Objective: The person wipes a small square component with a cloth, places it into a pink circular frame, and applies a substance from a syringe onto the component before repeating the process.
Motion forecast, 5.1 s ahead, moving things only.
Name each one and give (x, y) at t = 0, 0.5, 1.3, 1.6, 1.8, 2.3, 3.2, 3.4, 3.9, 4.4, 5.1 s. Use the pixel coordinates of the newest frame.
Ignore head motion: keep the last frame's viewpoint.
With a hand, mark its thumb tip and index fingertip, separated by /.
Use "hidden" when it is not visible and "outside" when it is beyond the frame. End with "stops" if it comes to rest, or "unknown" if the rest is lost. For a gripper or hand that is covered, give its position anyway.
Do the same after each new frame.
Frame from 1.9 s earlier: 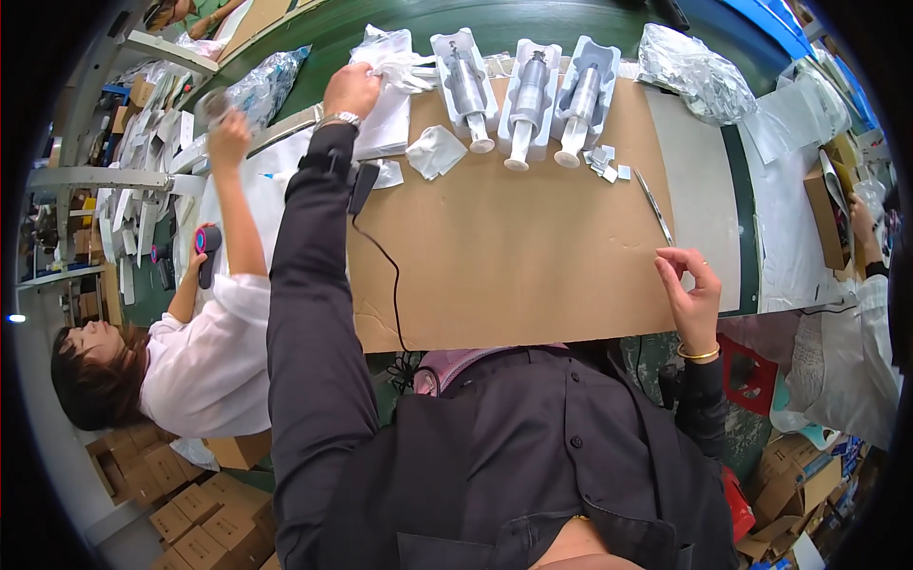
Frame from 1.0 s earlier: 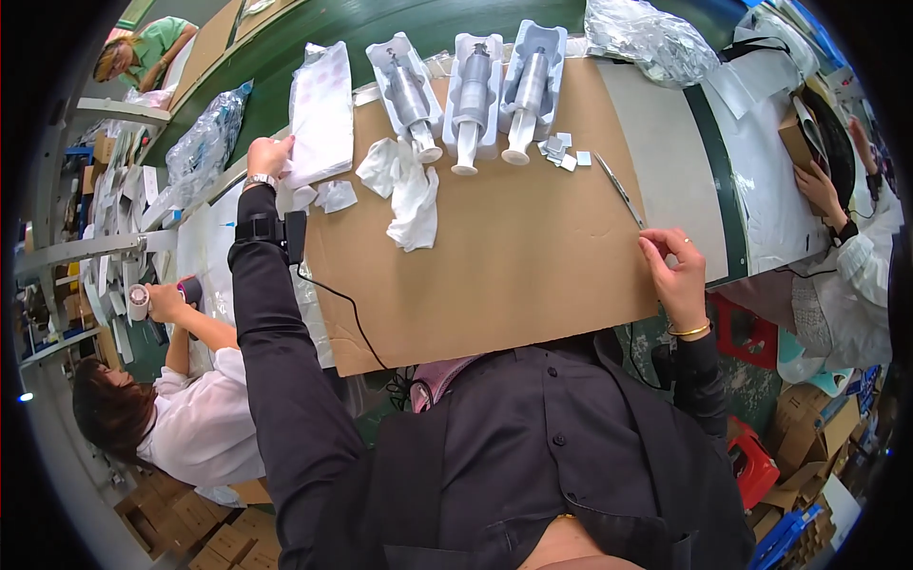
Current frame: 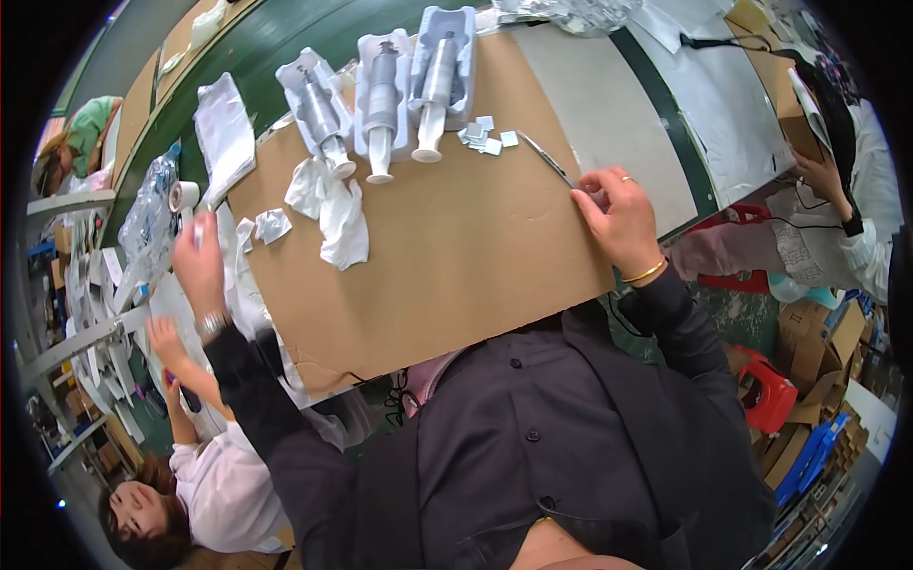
small white wiping cloth: (198, 235) (279, 341) (271, 324) (273, 318) (277, 320) (260, 251) hidden hidden hidden (253, 275) (261, 321)
plastic tray with dark-tipped syringe: (317, 103) (317, 103) (317, 103) (317, 103) (317, 103) (317, 103) (305, 113) (307, 118) (311, 134) stops
stacked plastic tray with syringe: (442, 71) (442, 71) (442, 71) (442, 71) (442, 71) (442, 71) (425, 78) (431, 77) (431, 75) (430, 92) (418, 106)
left hand: (210, 216)/(207, 219) (290, 328)/(268, 327) (281, 310)/(260, 306) (284, 306)/(260, 303) (287, 307)/(263, 303) (271, 233)/(265, 230) (298, 135)/(289, 144) (294, 142)/(284, 151) (295, 161)/(283, 169) (255, 255)/(251, 258) (266, 311)/(261, 315)
right hand: (582, 191)/(591, 182) (570, 111)/(581, 85) (578, 134)/(582, 137) (564, 165)/(571, 167) (566, 161)/(573, 161) (510, 123)/(515, 113) (457, 123)/(452, 104) (475, 127)/(473, 112) (468, 129)/(467, 112) (463, 148)/(459, 128) (563, 183)/(576, 186)

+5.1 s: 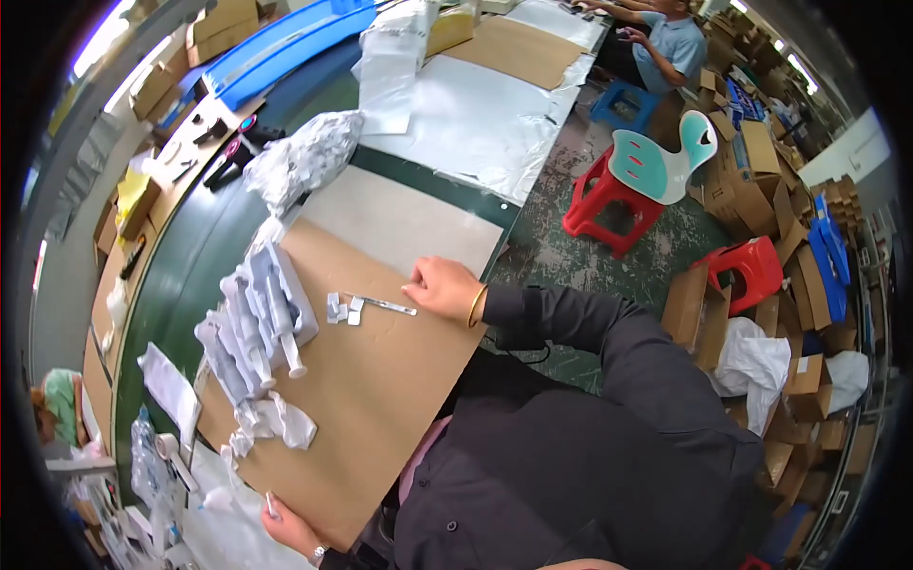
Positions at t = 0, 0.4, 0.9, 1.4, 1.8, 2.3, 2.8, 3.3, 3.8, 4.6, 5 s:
large cardboard sheet: (342, 373) (337, 375) (340, 382) (334, 375) (336, 375) (330, 356) (327, 357) (317, 353) (314, 340) (345, 285) (339, 309)
white cloth glove: (292, 425) (296, 421) (291, 411) (287, 406) (290, 406) (292, 383) (287, 386) (280, 385) (279, 375) (299, 307) (298, 319)
small white wiping cloth: (271, 503) (270, 501) (256, 468) (251, 451) (258, 452) (276, 445) (288, 434) (285, 427) (284, 413) (268, 433) (227, 463)
plastic tray with dark-tipped syringe: (224, 356) (227, 358) (241, 341) (236, 332) (237, 331) (239, 315) (234, 326) (227, 322) (229, 313) (249, 255) (254, 264)
plastic tray with gray syringe: (250, 328) (251, 328) (266, 306) (269, 303) (267, 299) (263, 281) (252, 292) (241, 296) (243, 285) (272, 223) (277, 234)
stacked plastic tray with syringe: (281, 299) (282, 293) (304, 278) (309, 276) (307, 270) (297, 250) (283, 265) (265, 274) (267, 266) (302, 199) (305, 210)
metal tweezers: (387, 305) (393, 306) (397, 327) (392, 337) (392, 331) (383, 296) (363, 307) (330, 319) (332, 314) (383, 237) (378, 242)
left hand: (271, 493)/(270, 499) (269, 490)/(267, 491) (255, 465)/(256, 464) (256, 449)/(257, 448) (263, 449)/(268, 448) (276, 437)/(281, 434) (280, 424)/(287, 423) (284, 417)/(289, 417) (284, 405)/(287, 408) (269, 435)/(275, 434) (227, 461)/(234, 463)
right hand: (406, 289)/(421, 281) (420, 278)/(430, 272) (446, 283)/(455, 280) (455, 278)/(464, 274) (460, 269)/(468, 264) (454, 227)/(462, 217) (466, 311)/(494, 298) (401, 360)/(413, 334) (410, 337)/(418, 315) (442, 296)/(442, 279) (444, 421)/(439, 426)

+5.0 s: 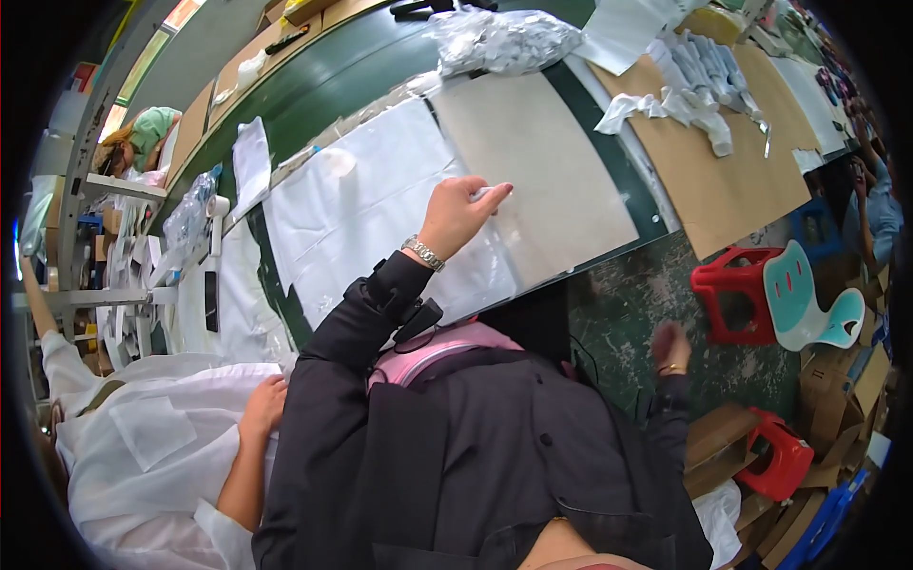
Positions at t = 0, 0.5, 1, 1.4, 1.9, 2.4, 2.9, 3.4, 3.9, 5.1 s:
small white wiping cloth: (485, 192) (516, 203) (545, 215) hidden hidden hidden hidden (572, 538) hidden (778, 374)
red stool with teal backrest: (792, 299) (792, 299) (792, 299) (792, 299) (792, 299) (818, 279) (798, 302) (781, 360) (791, 355) (824, 354)
cushioned stool with pink backrest: hidden (599, 340) (599, 340) (599, 340) (599, 340) (599, 340) (599, 340) (538, 445) (509, 435) (759, 293)
left hand: (504, 185)/(487, 203) (482, 220)/(460, 241) (569, 218)/(544, 217) (572, 218)/(549, 221) (523, 213)/(505, 214) (521, 257)/(493, 277) (597, 356)/(569, 379) (558, 522)/(536, 536) (484, 522)/(503, 531) (779, 343)/(778, 353)
right hand: (677, 321)/(668, 324) (566, 410)/(561, 419) (555, 443)/(545, 450) (585, 482)/(566, 487) (646, 408)/(640, 417) (821, 325)/(816, 336) (818, 353)/(815, 359) (802, 404)/(797, 410) (823, 347)/(823, 351) (775, 327)/(770, 327)

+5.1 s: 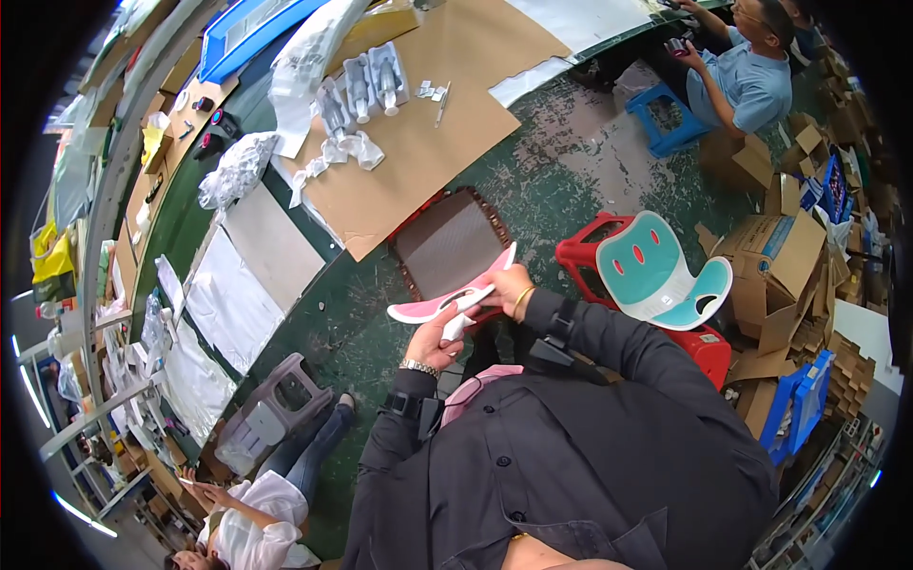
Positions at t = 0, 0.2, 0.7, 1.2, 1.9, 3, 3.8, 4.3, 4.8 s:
large cardboard sheet: (392, 150) (392, 150) (392, 150) (392, 150) (392, 150) (402, 151) (408, 156) (413, 153) (412, 145)
small white wiping cloth: (456, 326) (442, 329) (390, 346) (343, 258) hidden hidden (441, 224) (441, 220) (447, 207)
cushioned stool with pink backrest: (451, 254) (491, 216) (540, 160) (550, 193) hidden hidden hidden hidden hidden
yellow box with plastic wrapping: (378, 28) (378, 28) (378, 28) (378, 28) (378, 28) (354, 44) (325, 53) (305, 59) (305, 59)
left hand: (448, 302)/(460, 307) (445, 302)/(455, 312) (386, 318)/(399, 326) (339, 230)/(352, 238) (387, 171)/(397, 179) (406, 196)/(395, 215) (416, 215)/(421, 229) (417, 209)/(422, 212) (424, 194)/(432, 197)
right hand: (482, 276)/(484, 275) (535, 239)/(532, 234) (583, 182)/(587, 177) (606, 221)/(610, 214) (481, 133)/(490, 128) (397, 29)/(396, 8) (363, 23)/(365, 6) (515, 13)/(517, 18) (556, 48)/(558, 49)

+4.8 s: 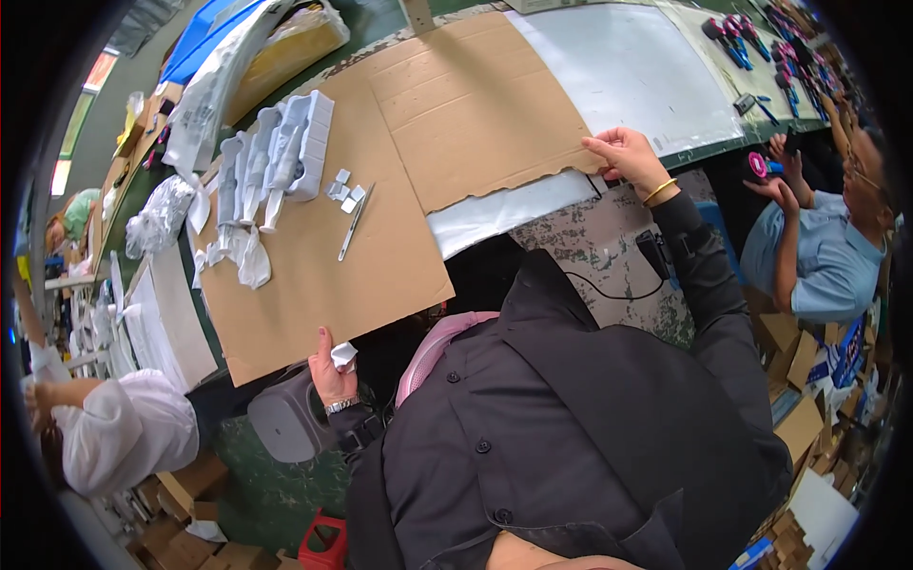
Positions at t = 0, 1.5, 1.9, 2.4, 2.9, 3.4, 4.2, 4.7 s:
large cardboard sheet: (325, 249) (322, 247) (321, 247) (315, 252) (291, 264) (335, 384) (335, 384) (303, 262)
small white wiping cloth: (344, 355) (354, 343) (356, 344) (353, 347) (352, 344) (340, 416) outside (259, 393)
cardboard sheet with torn edge: (478, 111) (500, 146) (526, 145) (570, 128) (511, 139) (218, 353) outside hidden
left hand: (319, 331)/(327, 337) (331, 317)/(340, 318) (332, 320)/(341, 319) (331, 321)/(339, 320) (333, 317)/(345, 319) (326, 412)/(328, 396) outside (242, 375)/(238, 375)
right hand: (586, 139)/(590, 140) (613, 188)/(616, 176) (674, 181)/(672, 172) (747, 194)/(744, 188) (718, 203)/(712, 207) (417, 190)/(391, 183) (305, 343)/(303, 342) (445, 245)/(454, 232)

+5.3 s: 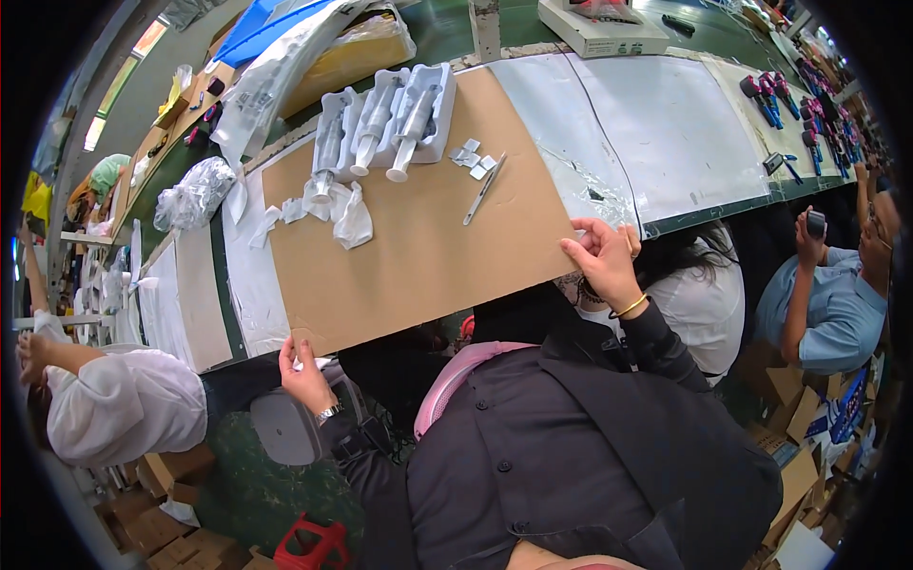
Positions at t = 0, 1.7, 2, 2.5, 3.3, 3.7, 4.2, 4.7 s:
small white wiping cloth: (307, 365) (325, 353) (326, 355) (326, 355) (328, 357) (325, 358) hidden hidden
metal tweezers: (484, 191) (484, 198) (484, 195) (483, 197) (493, 117) (495, 101) (510, 108) (510, 108)
left hand: (303, 341)/(292, 336) (311, 335)/(300, 325) (313, 336)/(302, 327) (311, 336)/(300, 326) (319, 338)/(302, 327) (309, 336)/(303, 332) (295, 311)/(294, 318) (294, 316)/(291, 325)
right hand: (563, 242)/(567, 226) (559, 253)/(573, 243) (559, 244)/(571, 235) (493, 209)/(487, 206) (511, 113)/(508, 111) (512, 97)/(508, 94) (546, 187)/(560, 170) (542, 226)/(552, 198)

